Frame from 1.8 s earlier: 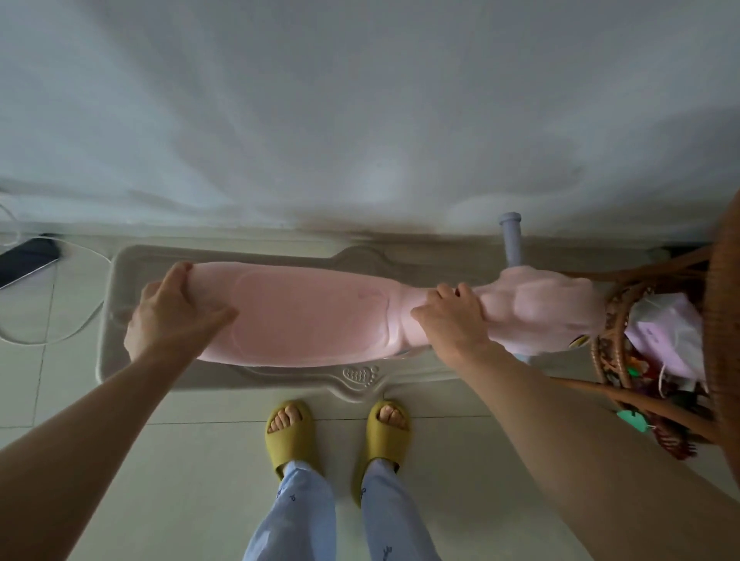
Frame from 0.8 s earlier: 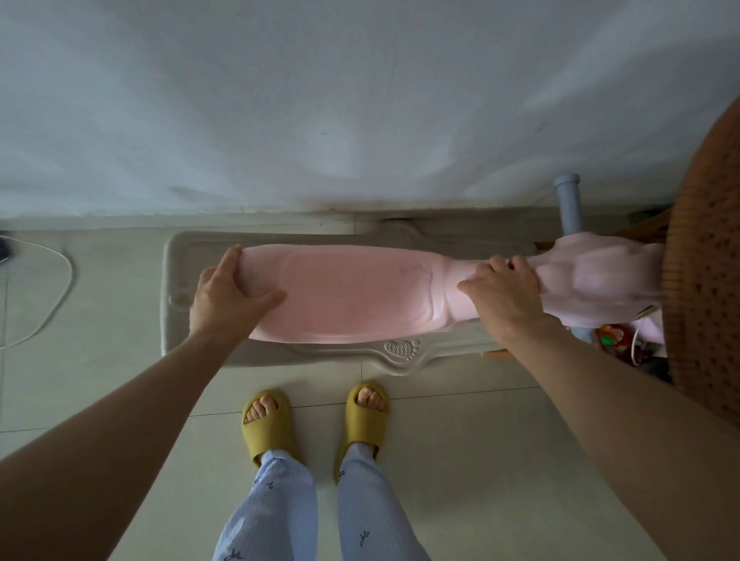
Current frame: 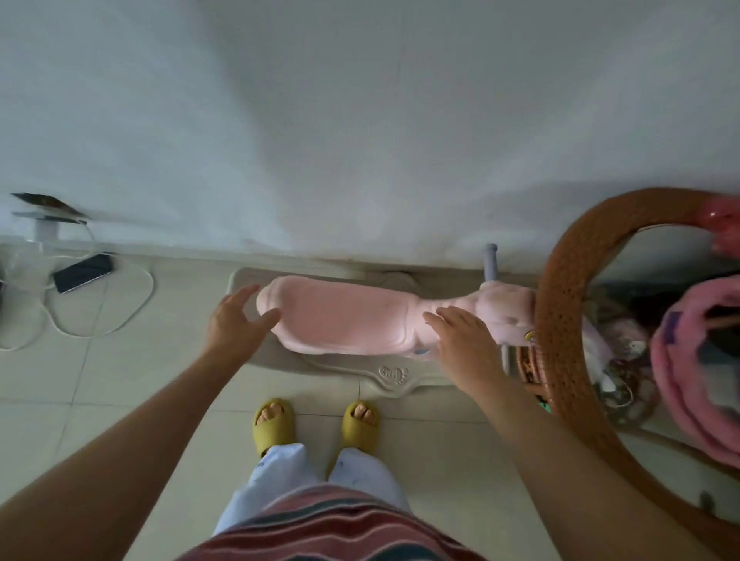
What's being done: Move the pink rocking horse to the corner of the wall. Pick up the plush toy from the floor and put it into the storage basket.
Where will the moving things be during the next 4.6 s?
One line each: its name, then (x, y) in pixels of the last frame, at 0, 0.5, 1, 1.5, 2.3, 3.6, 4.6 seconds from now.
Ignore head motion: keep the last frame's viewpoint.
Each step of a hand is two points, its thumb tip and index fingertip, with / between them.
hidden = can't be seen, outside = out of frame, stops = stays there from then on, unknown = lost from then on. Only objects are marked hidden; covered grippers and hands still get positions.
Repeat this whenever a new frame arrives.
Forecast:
left hand: (278, 310)/(257, 281) (168, 408)/(129, 356) outside unknown
right hand: (443, 337)/(423, 308) (449, 381)/(427, 329) outside outside unknown

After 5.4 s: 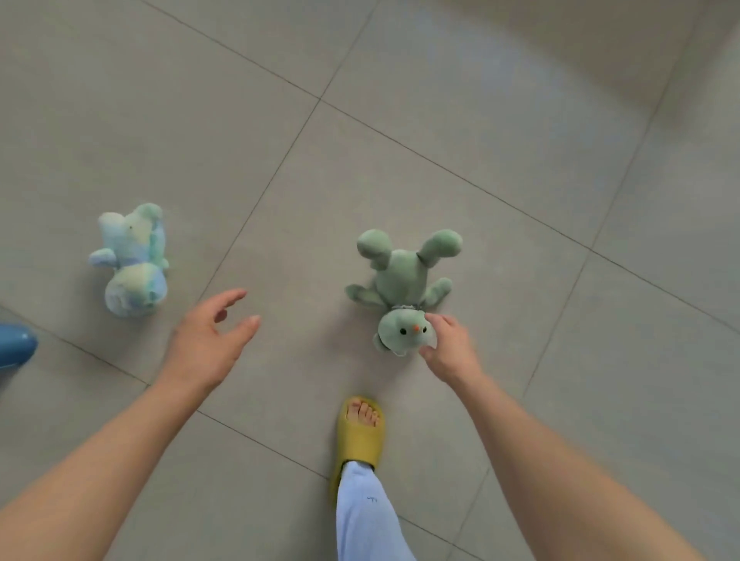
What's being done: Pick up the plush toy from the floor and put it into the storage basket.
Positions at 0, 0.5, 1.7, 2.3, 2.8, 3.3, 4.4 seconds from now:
green teddy bear: (402, 287) (401, 285) (339, 269) outside outside outside outside
pastel tie-dye plush dinosaur: (134, 259) (134, 259) (134, 259) (134, 259) (134, 259) (134, 259) outside
left hand: (258, 317)/(247, 291) (309, 316)/(302, 296) (207, 342)/(205, 311) outside outside outside outside
right hand: (421, 346)/(424, 315) (401, 332)/(401, 308) (406, 141)/(355, 176) (42, 165)/(32, 173) outside (49, 269)/(50, 250) outside

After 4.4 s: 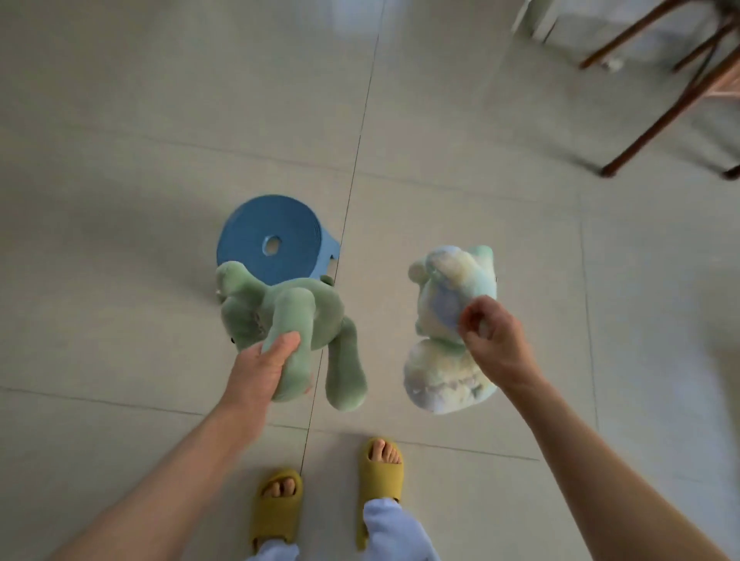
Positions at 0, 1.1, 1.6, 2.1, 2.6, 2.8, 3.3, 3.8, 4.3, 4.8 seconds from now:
green teddy bear: (289, 315) hidden hidden hidden hidden hidden hidden hidden hidden outside
pastel tie-dye plush dinosaur: (451, 330) hidden hidden hidden outside outside outside outside outside outside

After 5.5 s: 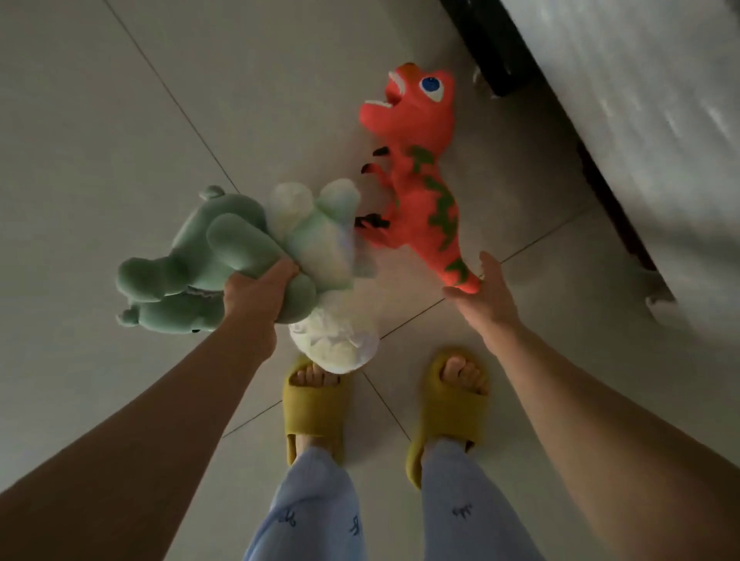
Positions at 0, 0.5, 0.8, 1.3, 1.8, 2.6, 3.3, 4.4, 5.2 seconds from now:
green teddy bear: (206, 260) (161, 265) outside hidden hidden hidden hidden hidden hidden
pastel tie-dye plush dinosaur: (324, 272) (291, 269) (203, 246) hidden hidden hidden hidden hidden hidden
orange toy dinosaur: (421, 197) (405, 195) (413, 176) hidden hidden hidden hidden hidden hidden
left hand: (294, 258)/(266, 263) (253, 256)/(227, 260) (51, 198)/(42, 211) unknown
right hand: (440, 288)/(478, 255) (448, 288)/(461, 277) (497, 319)/(521, 301) unknown

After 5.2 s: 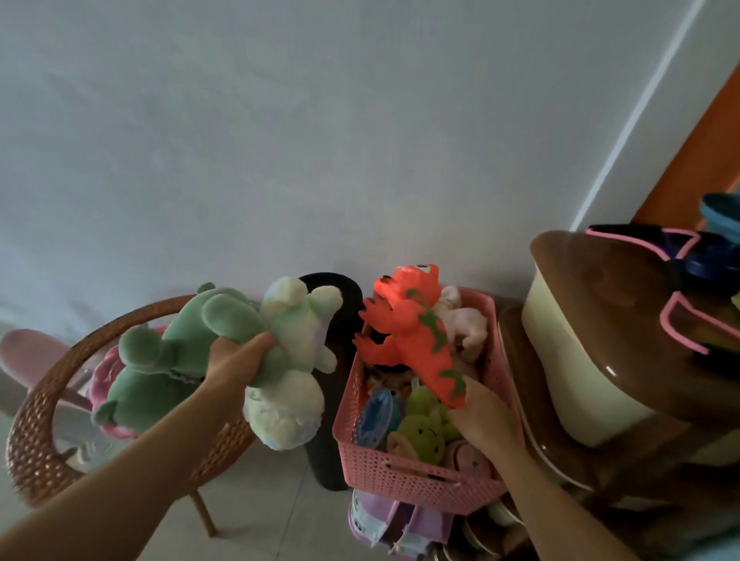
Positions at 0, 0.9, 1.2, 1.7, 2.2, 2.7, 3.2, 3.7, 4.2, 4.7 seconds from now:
green teddy bear: (191, 345) (196, 320) (245, 294) (316, 280) (378, 274) (366, 284) (419, 306) (418, 336) (395, 321) (425, 317)
pastel tie-dye plush dinosaur: (291, 359) (292, 340) (329, 328) (385, 336) (469, 405) (470, 410) (454, 415) stops
orange toy dinosaur: (414, 330) (403, 344) (399, 322) stops
left hand: (274, 333)/(260, 336) (274, 316)/(262, 315) (306, 311)/(300, 304) (367, 329)/(364, 316) (416, 325)/(409, 317) (403, 332)/(394, 325) (379, 379)/(399, 331) (380, 387)/(387, 348) (384, 285)/(410, 273) (408, 247)/(397, 220)
right hand: (437, 399)/(444, 393) (404, 371)/(409, 339) (338, 317)/(381, 275) (422, 300)/(428, 270) (469, 452)/(462, 449) (485, 425)/(476, 404) (436, 334)/(461, 268) (413, 382)/(452, 320) (406, 366)/(404, 285) (465, 283)/(465, 282)

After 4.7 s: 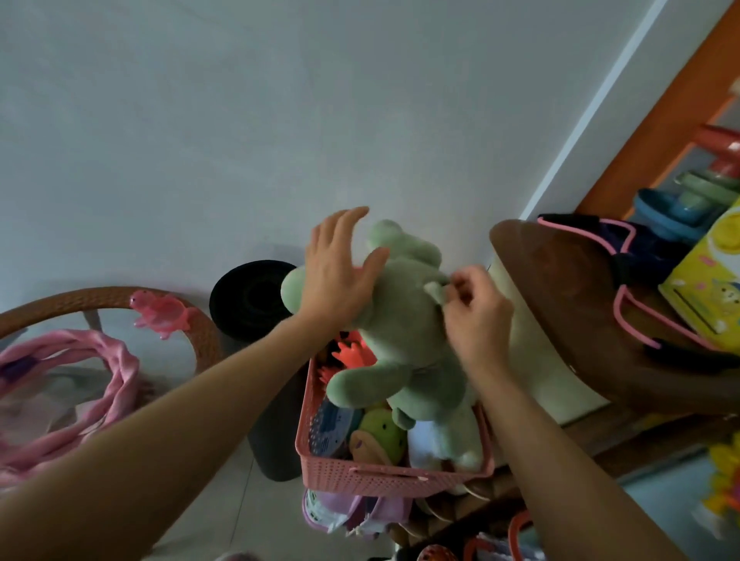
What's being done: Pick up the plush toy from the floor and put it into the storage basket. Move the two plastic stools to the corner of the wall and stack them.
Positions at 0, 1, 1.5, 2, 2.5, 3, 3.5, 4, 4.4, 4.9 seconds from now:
green teddy bear: (405, 324) (385, 374) (381, 378) (381, 378) hidden hidden hidden hidden hidden hidden
left hand: (385, 246)/(368, 211) (346, 366)/(348, 318) (254, 406)/(249, 363) outside unknown
right hand: (443, 282)/(444, 282) (396, 397)/(398, 350) (363, 389)/(372, 329) (106, 553)/(80, 470) unknown

